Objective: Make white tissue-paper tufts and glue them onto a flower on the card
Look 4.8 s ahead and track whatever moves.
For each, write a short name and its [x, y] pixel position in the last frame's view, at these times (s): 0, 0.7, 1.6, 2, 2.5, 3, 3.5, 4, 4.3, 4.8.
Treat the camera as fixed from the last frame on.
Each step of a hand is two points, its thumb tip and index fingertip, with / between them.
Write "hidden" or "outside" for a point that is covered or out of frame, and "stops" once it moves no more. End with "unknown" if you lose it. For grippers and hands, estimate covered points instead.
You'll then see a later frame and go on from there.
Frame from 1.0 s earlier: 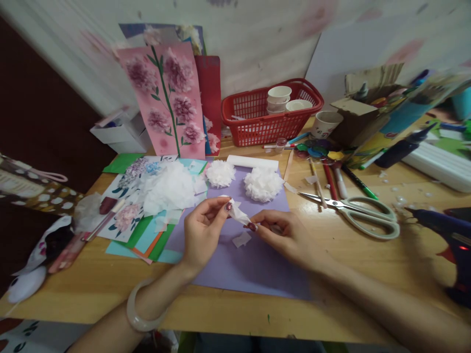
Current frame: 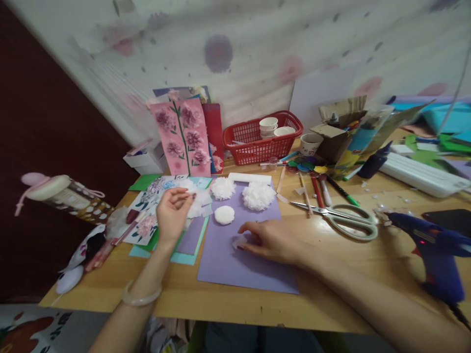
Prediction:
small stack of white tissue squares: [239, 240] [243, 219] [257, 217] [249, 218] [245, 216] [246, 218] stops
left hand: [195, 197]/[187, 193] [244, 220]/[239, 220] [246, 218]/[246, 212] [242, 220]/[245, 223] [241, 221]/[237, 225] [238, 221]/[236, 210] [242, 221]/[236, 210] [235, 211]/[235, 215] [242, 220]/[243, 218] [239, 219]/[243, 218]
right hand: [242, 244]/[239, 237] [249, 216]/[249, 229] [265, 197]/[254, 203] [255, 208]/[243, 205] [246, 217]/[242, 213] [246, 215]/[241, 211] [243, 215]/[236, 217] [247, 212]/[242, 205] stops

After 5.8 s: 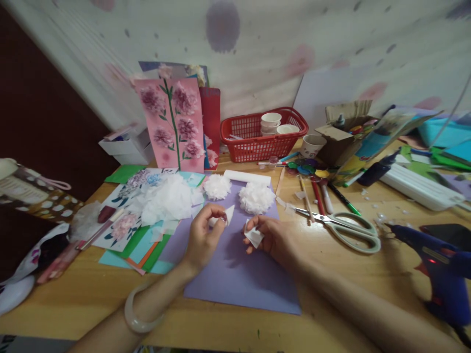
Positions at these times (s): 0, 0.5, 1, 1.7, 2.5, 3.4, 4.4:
thin white tissue squares: [229, 214] [239, 221] stops
left hand: [223, 218]/[226, 220] [230, 224]/[232, 226] [223, 215]/[217, 212] [241, 228]/[243, 225] [243, 232]/[235, 238] [218, 213]/[224, 214] [244, 233]/[236, 236]
right hand: [254, 229]/[250, 230] [247, 226]/[247, 239] [248, 225]/[247, 239] [255, 224]/[244, 232] [248, 227]/[247, 241] [248, 225]/[249, 234] [247, 227]/[247, 240]

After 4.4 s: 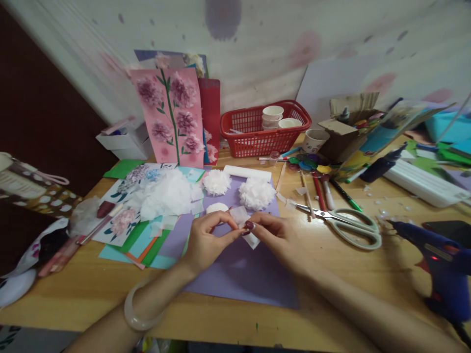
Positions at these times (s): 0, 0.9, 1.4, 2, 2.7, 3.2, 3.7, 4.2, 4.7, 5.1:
small stack of white tissue squares: [252, 240] [250, 238] [251, 234] [250, 233] [246, 222] [243, 219] [243, 225] [231, 209] [236, 227] [246, 222]
thin white tissue squares: [239, 215] [240, 211] [234, 210] [234, 210] [194, 194] hidden hidden hidden hidden hidden
left hand: [244, 229]/[236, 232] [236, 219]/[239, 217] [223, 204]/[221, 201] [233, 210]/[228, 205] [196, 192]/[196, 185] [235, 219]/[244, 217] [232, 220]/[233, 204] [221, 208]/[216, 200] [229, 215]/[232, 212] [242, 229]/[242, 225]
right hand: [247, 223]/[246, 236] [244, 226]/[244, 229] [247, 222]/[247, 226] [245, 223]/[243, 225] [257, 208]/[246, 214] [250, 219]/[245, 210] [250, 216]/[245, 211] [260, 228]/[256, 222] [240, 225]/[245, 232] [250, 215]/[247, 232]

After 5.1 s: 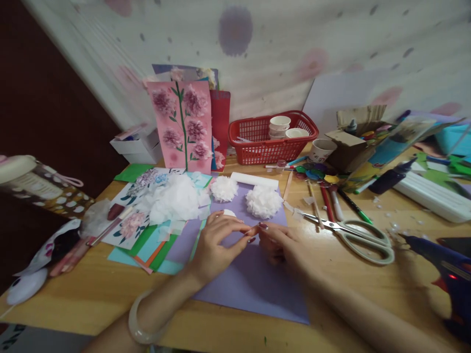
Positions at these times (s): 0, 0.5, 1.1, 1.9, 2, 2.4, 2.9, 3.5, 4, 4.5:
small stack of white tissue squares: [254, 230] [249, 231] [251, 238] [250, 234] [250, 232] [243, 231] [247, 230] stops
left hand: [250, 237]/[250, 233] [247, 235]/[241, 239] [251, 241]/[242, 246] [249, 238]/[251, 233] [247, 235]/[253, 233] [229, 213]/[230, 215] [235, 230]/[245, 232] [245, 235]/[239, 239] [249, 240]/[241, 242] [240, 233]/[249, 230]
right hand: [258, 224]/[255, 240] [253, 233]/[247, 243] stops

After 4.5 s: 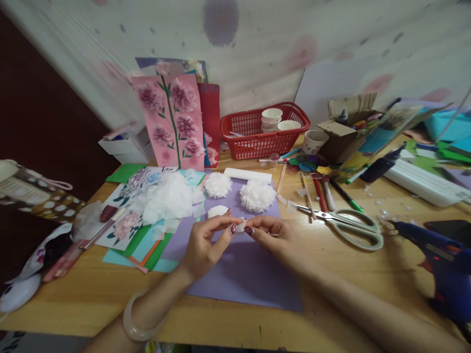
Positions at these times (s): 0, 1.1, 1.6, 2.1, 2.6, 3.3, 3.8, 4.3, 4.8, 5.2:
left hand: [233, 228]/[242, 225] [235, 233]/[242, 228] [235, 233]/[242, 227] [233, 231]/[242, 227] [235, 232]/[243, 228] [232, 231]/[235, 229] [232, 231]/[235, 227] [218, 214]/[221, 213] [234, 229]/[246, 224] [215, 207]/[217, 207]
right hand: [245, 227]/[241, 232] [246, 227]/[242, 233] [246, 227]/[242, 233] [246, 227]/[242, 233] [246, 228]/[242, 233] [245, 229]/[242, 236] [245, 228]/[242, 238] [247, 228]/[250, 237] [248, 227]/[243, 234] [244, 230]/[245, 235]

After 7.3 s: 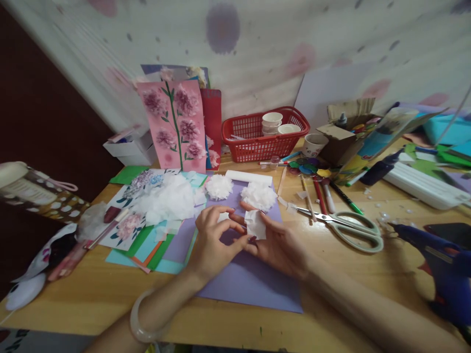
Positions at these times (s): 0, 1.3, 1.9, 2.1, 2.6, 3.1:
small stack of white tissue squares: [255, 225] [244, 228] [244, 230] [245, 232] [240, 229] [237, 227]
left hand: [244, 232]/[242, 234] [245, 238]/[246, 223] [243, 234]/[236, 237] [245, 236]/[236, 239] [224, 212]/[219, 210] [220, 213]/[217, 214]
right hand: [257, 212]/[242, 204] [252, 223]/[263, 242] [249, 228]/[251, 247] [248, 228]/[248, 247] stops

